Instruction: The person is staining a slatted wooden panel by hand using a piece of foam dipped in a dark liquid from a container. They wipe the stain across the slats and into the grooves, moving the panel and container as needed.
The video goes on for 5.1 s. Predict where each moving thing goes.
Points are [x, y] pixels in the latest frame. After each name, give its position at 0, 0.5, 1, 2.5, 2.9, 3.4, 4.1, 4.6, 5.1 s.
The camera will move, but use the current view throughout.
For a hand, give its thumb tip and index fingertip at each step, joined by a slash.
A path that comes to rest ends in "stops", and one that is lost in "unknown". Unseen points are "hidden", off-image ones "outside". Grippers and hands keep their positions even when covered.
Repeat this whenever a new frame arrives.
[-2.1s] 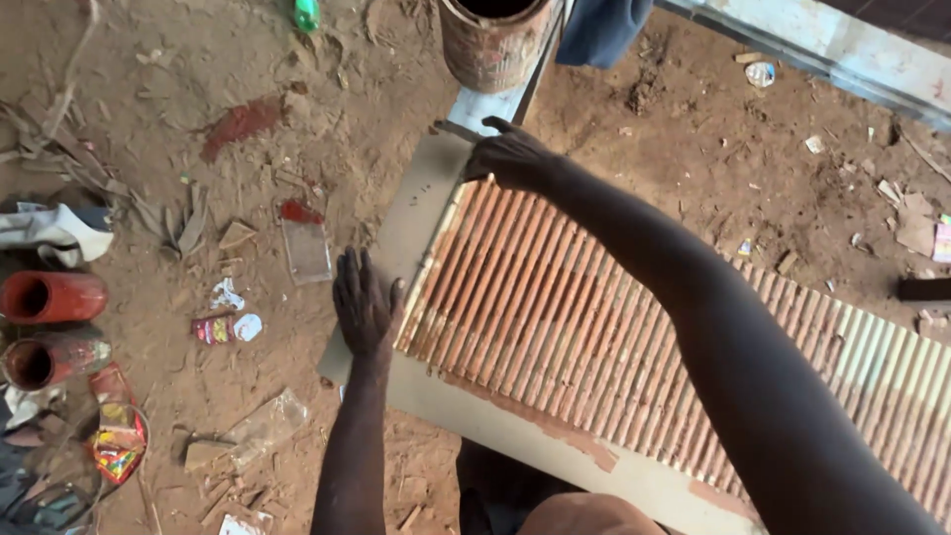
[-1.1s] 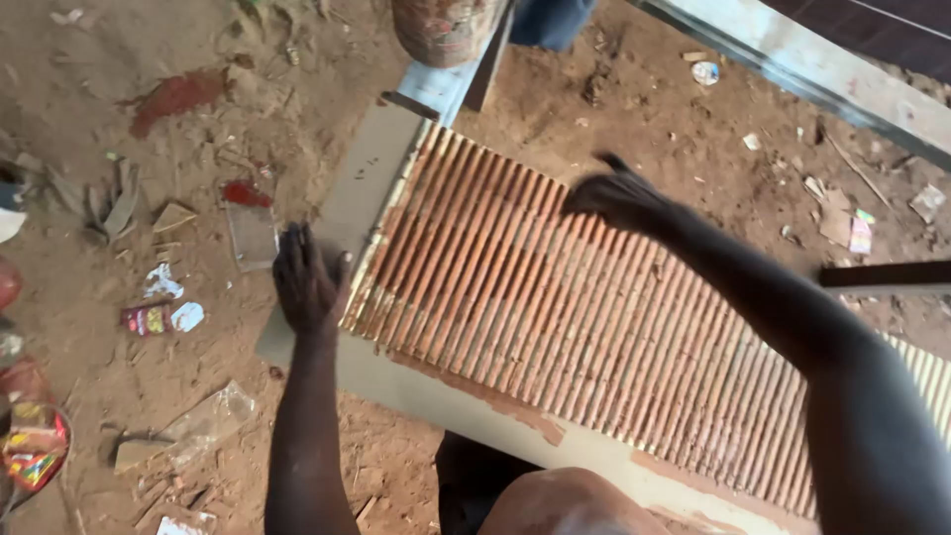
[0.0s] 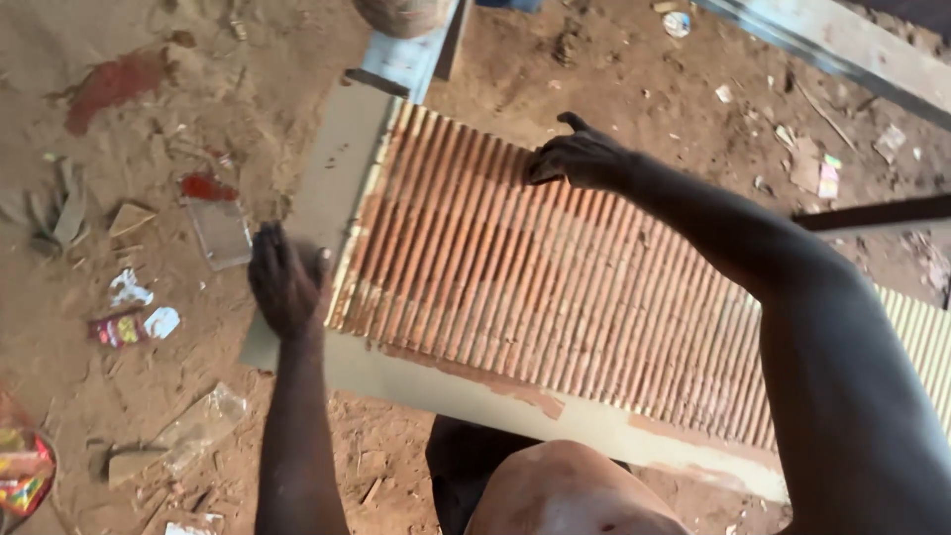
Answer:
stain-soaked foam piece: [538, 169] [702, 245] [471, 164] [499, 157] [633, 240] [431, 187] [534, 210] [680, 290] [417, 211]
left hand: [326, 250]/[274, 222] [325, 247]/[277, 221] [334, 239]/[286, 209] [328, 239]/[275, 211] [331, 232]/[278, 205] [330, 237]/[278, 208] [329, 234]/[277, 207] [335, 229]/[284, 201] [329, 237]/[276, 210]
right hand: [562, 174]/[528, 182] [722, 252]/[691, 257] [491, 171]/[466, 180] [515, 161]/[493, 173] [665, 234]/[620, 246] [451, 180]/[410, 193] [567, 206]/[525, 218] [700, 286]/[654, 290] [431, 212]/[391, 216]

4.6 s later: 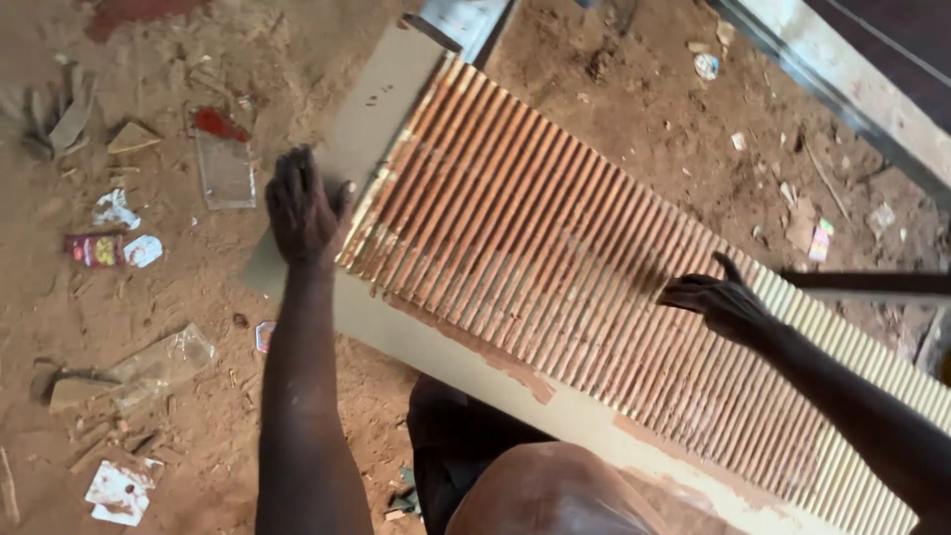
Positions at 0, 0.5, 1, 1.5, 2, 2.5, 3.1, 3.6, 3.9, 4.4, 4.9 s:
stain-soaked foam piece: [672, 293] [438, 178] [465, 197] [658, 323] [376, 157] [369, 148] [652, 317] [395, 185] [399, 214] [446, 247] [598, 321]
left hand: [350, 184]/[302, 145] [343, 190]/[293, 152] [333, 188]/[286, 151] [333, 196]/[289, 160] [323, 200]/[276, 166] [323, 197]/[273, 165] [337, 190]/[292, 159] [309, 190]/[259, 158] [300, 190]/[248, 156] [303, 192]/[255, 157] [348, 276]/[303, 252]
right hand: [691, 291]/[648, 290] [451, 182]/[411, 180] [500, 200]/[455, 206] [685, 327]/[637, 327] [418, 172]/[373, 171] [397, 153]/[358, 164] [679, 329]/[634, 322] [439, 200]/[391, 195] [411, 211]/[370, 211] [465, 257]/[431, 255] [618, 317]/[571, 323]

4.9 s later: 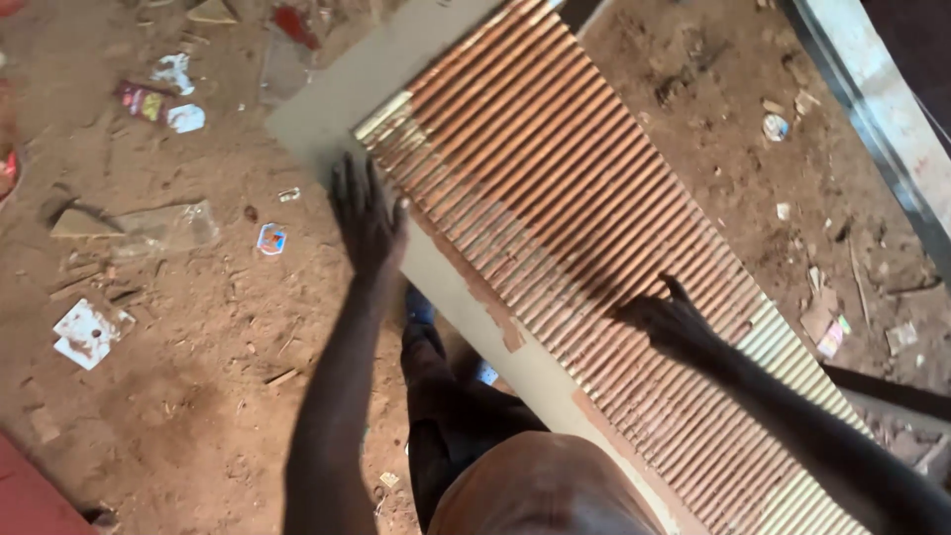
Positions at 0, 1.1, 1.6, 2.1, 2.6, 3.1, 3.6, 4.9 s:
stain-soaked foam piece: [627, 312] [437, 89] [414, 83] [530, 233] [604, 338] [428, 152] [428, 141] [435, 152]
left hand: [405, 194]/[368, 157] [415, 182]/[374, 147] [413, 181]/[373, 147] [402, 174]/[367, 137] [399, 165]/[365, 128] [378, 164]/[343, 130] [385, 163]/[347, 127] [368, 158]/[324, 130]
right hand: [649, 314]/[600, 307] [463, 111]/[425, 105] [440, 107]/[403, 94] [554, 255]/[517, 234] [616, 341]/[575, 326] [443, 160]/[408, 145] [458, 151]/[416, 145] [448, 156]/[409, 145]

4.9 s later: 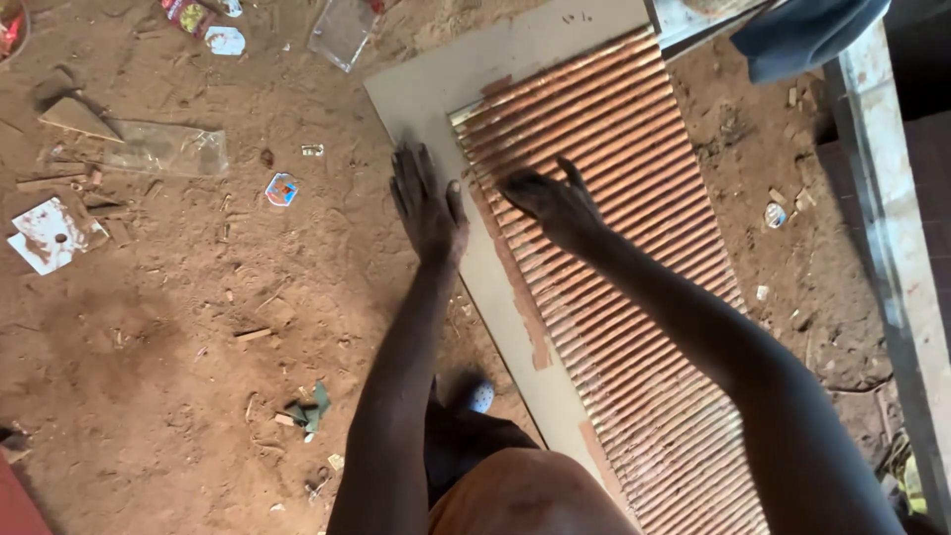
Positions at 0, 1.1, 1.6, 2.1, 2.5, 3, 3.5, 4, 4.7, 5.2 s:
stain-soaked foam piece: [514, 187] [644, 456] [487, 154] [487, 149] [483, 108] [481, 122] [581, 343] [513, 168] [484, 140] [567, 348]
left hand: [456, 183]/[421, 150] [443, 187]/[407, 157] [458, 192]/[418, 163] [459, 182]/[419, 151] [451, 179]/[411, 150] [456, 186]/[417, 155] [448, 180]/[410, 150] [458, 183]/[419, 155] [451, 187]/[409, 159] [471, 241]/[429, 217]
right hand: [525, 193]/[492, 177] [664, 468]/[623, 443] [513, 184]/[483, 161] [507, 160]/[477, 147] [503, 126]/[463, 112] [508, 141]/[475, 129] [603, 368]/[567, 345] [524, 186]/[498, 171] [509, 163]/[489, 155] [588, 369]/[556, 352]

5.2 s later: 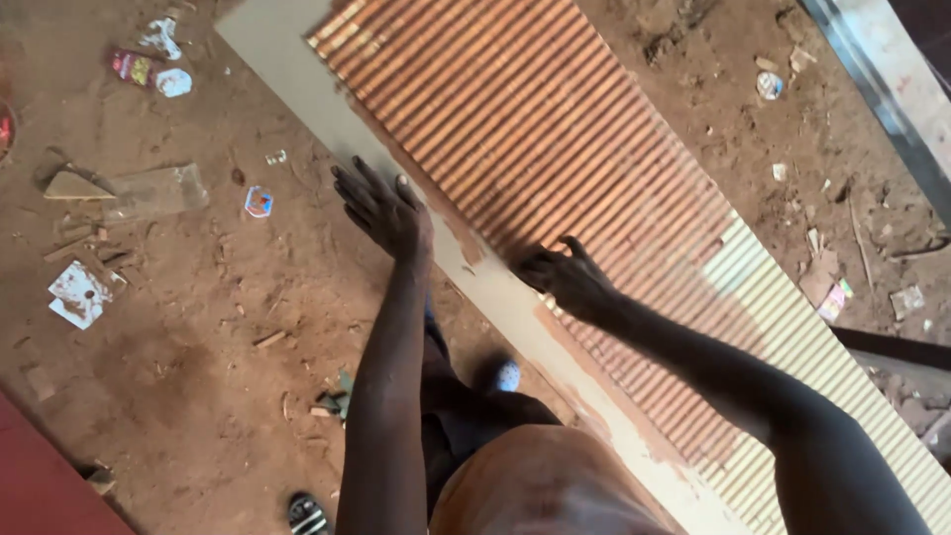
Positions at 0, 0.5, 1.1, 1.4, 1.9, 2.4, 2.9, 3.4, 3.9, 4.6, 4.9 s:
stain-soaked foam piece: [526, 267] [504, 183] [482, 145] [459, 41] [588, 275] [497, 127] [462, 107] [583, 302] [487, 200] [511, 250] [613, 362]
left hand: [401, 175]/[355, 159] [431, 210]/[389, 193] [432, 228]/[390, 212] [452, 204]/[411, 180] [413, 173]/[366, 154] [412, 181]/[369, 163] [414, 184]/[374, 160] [423, 202]/[388, 174] [437, 214]/[396, 195] [439, 212]/[397, 193] [440, 207]/[398, 188]
right hand: [551, 285]/[516, 273] [518, 196]/[489, 190] [489, 151]/[456, 140] [491, 59]/[457, 56] [611, 293]/[570, 282] [524, 151]/[487, 140] [476, 124]/[450, 121] [602, 318]/[568, 306] [507, 228]/[481, 209] [522, 259]/[500, 251] [635, 385]/[599, 363]

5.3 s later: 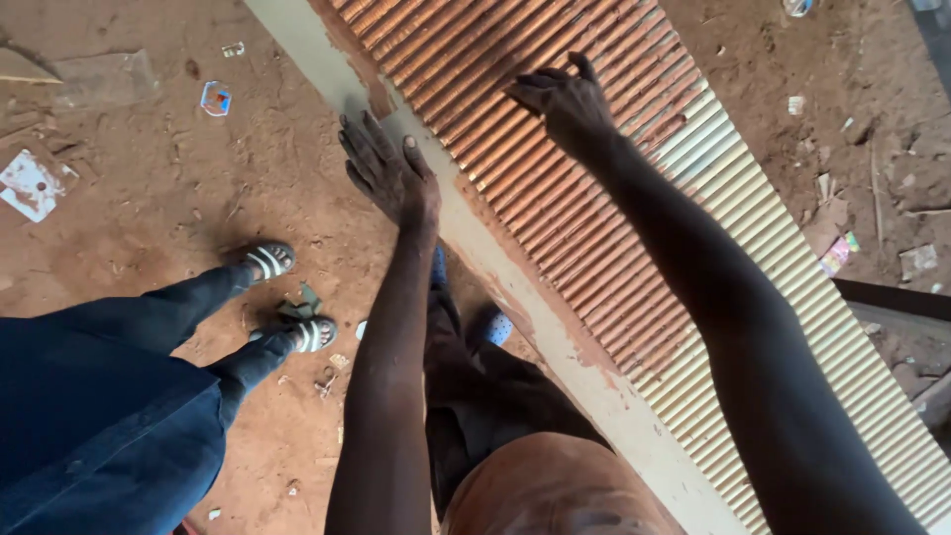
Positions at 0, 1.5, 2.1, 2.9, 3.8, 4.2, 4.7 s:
stain-soaked foam piece: [525, 92] [539, 19] outside [691, 263] [557, 54] [696, 244] [599, 30]
left hand: [409, 135]/[364, 112] [414, 129]/[367, 108] [408, 132]/[360, 113] [412, 143]/[365, 121] [417, 162]/[369, 143] [385, 132]/[336, 115] [411, 149]/[362, 131]
right hand: [540, 111]/[504, 96] [570, 39]/[525, 29] [508, 1]/[463, 0] [704, 269]/[661, 261] [583, 58]/[546, 66] [727, 255]/[677, 247] [630, 45]/[590, 44]

